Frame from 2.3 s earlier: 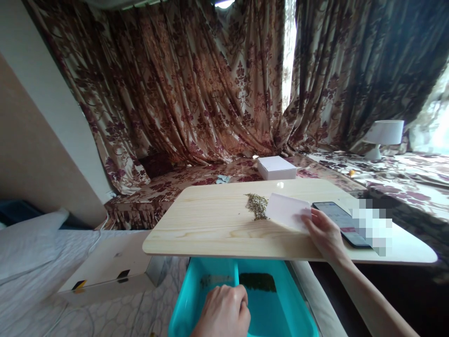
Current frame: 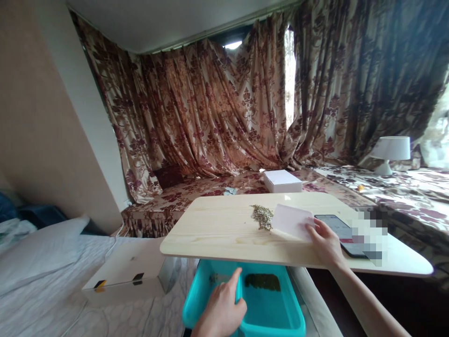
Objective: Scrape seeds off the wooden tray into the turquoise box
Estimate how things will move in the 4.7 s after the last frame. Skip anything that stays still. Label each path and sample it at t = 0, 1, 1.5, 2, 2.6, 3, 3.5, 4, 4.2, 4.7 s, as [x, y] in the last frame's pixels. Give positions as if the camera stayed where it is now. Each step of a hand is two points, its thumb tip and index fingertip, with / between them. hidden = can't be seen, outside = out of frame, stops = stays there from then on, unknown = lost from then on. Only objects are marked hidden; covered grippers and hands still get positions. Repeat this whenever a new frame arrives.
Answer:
white plastic scraper: [293, 222] [291, 222] [289, 223] [290, 222] [290, 224] [291, 225] [289, 224] [286, 226] stops
turquoise two-compartment box: [243, 300] [252, 298] stops
left hand: [238, 300]/[239, 267] [247, 300]/[255, 295] stops
right hand: [306, 223]/[306, 217] [304, 223]/[304, 217] [302, 223]/[303, 218] [303, 223]/[303, 218] [304, 223]/[303, 218] [305, 224]/[304, 218] [302, 223]/[303, 218] [299, 224]/[299, 220] stops

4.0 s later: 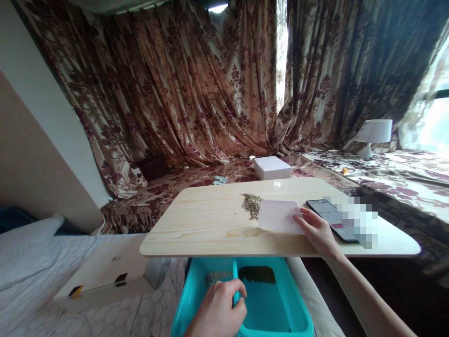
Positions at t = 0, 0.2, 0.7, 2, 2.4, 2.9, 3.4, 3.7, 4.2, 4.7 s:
right hand: [293, 214]/[292, 209] [291, 215]/[290, 211] [292, 214]/[290, 210] [289, 218]/[284, 213] stops

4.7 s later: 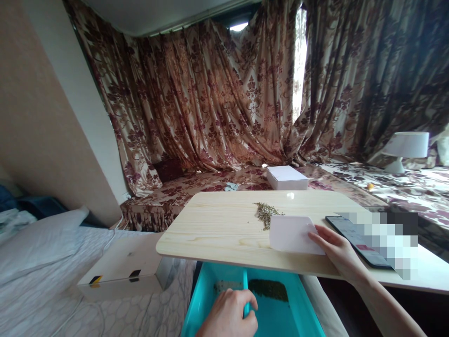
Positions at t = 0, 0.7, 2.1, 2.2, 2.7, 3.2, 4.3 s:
white plastic scraper: [293, 234] [292, 235] [296, 225] stops
right hand: [308, 231]/[303, 226] [308, 231]/[303, 226] [309, 227]/[312, 223] stops

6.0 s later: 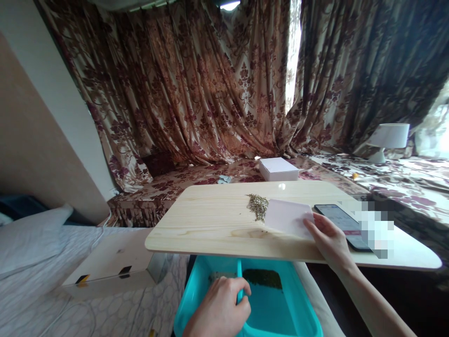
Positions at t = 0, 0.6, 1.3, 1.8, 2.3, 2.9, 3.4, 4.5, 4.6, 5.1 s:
white plastic scraper: [288, 218] [289, 225] [287, 244] [301, 219] [291, 218] [286, 217] [282, 217] [278, 245] [281, 237] [274, 230]
turquoise two-compartment box: [246, 299] [245, 298] [245, 299] [250, 301] [253, 299] [283, 311] [288, 317] [283, 300] stops
left hand: [241, 298]/[252, 294] [241, 299]/[251, 295] [241, 298]/[250, 294] [245, 298]/[255, 295] [248, 297]/[258, 298] [276, 305]/[279, 314] [280, 306]/[280, 313] [280, 301]/[279, 307] stops
right hand: [303, 218]/[305, 214] [305, 226]/[305, 221] [307, 246]/[306, 239] [315, 223]/[318, 219] [305, 220]/[307, 216] [299, 219]/[302, 218] [293, 217]/[296, 215] [297, 246]/[298, 241] [299, 240]/[299, 236] [288, 232]/[289, 231]

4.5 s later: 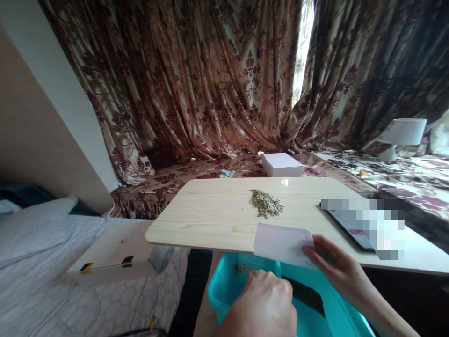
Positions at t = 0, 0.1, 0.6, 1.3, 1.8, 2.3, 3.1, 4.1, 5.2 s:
white plastic scraper: [283, 243] [286, 235] [278, 227] [292, 208] [292, 211] [292, 212] [293, 213] [297, 221] [290, 240]
turquoise two-compartment box: [286, 300] [287, 300] [286, 299] [241, 285] [243, 289] [246, 288] [246, 291] [243, 292] [243, 294]
left hand: [283, 300]/[282, 306] [283, 301]/[282, 305] [283, 301]/[282, 304] [236, 291]/[244, 294] [238, 292]/[246, 295] [241, 292]/[250, 294] [241, 292]/[250, 295] [238, 291]/[248, 294] [237, 290]/[247, 295]
right hand: [304, 245]/[304, 240] [306, 239]/[306, 234] [294, 230]/[294, 229] [308, 210]/[309, 207] [307, 212]/[308, 209] [309, 214]/[310, 210] [309, 214]/[309, 210] [314, 223]/[313, 218] [309, 244]/[307, 237]

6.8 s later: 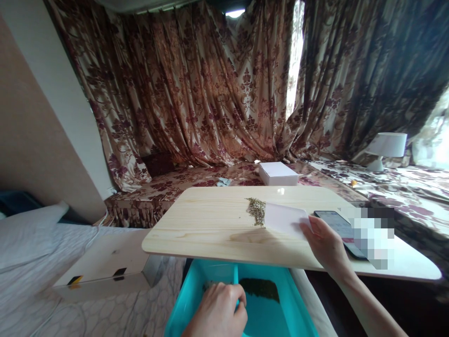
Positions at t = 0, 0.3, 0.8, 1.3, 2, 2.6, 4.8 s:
white plastic scraper: [286, 220] [287, 221] [287, 222] [285, 224] [276, 249] [291, 226] [280, 237]
right hand: [300, 223]/[301, 220] [300, 224]/[301, 220] [301, 226]/[300, 221] [300, 228]/[300, 224] [293, 255]/[292, 250] [305, 231]/[307, 227] [297, 242]/[297, 239]

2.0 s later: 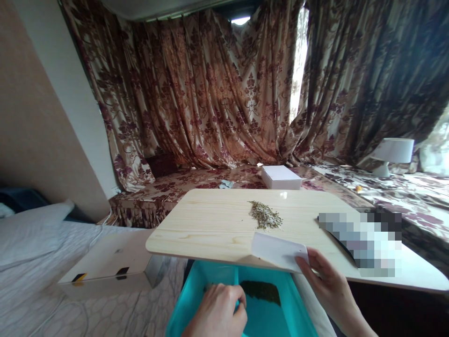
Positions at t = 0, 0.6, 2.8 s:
white plastic scraper: [279, 253] [294, 231] [283, 242]
right hand: [296, 259]/[295, 254] [309, 236]/[310, 232] [300, 246]/[300, 244]

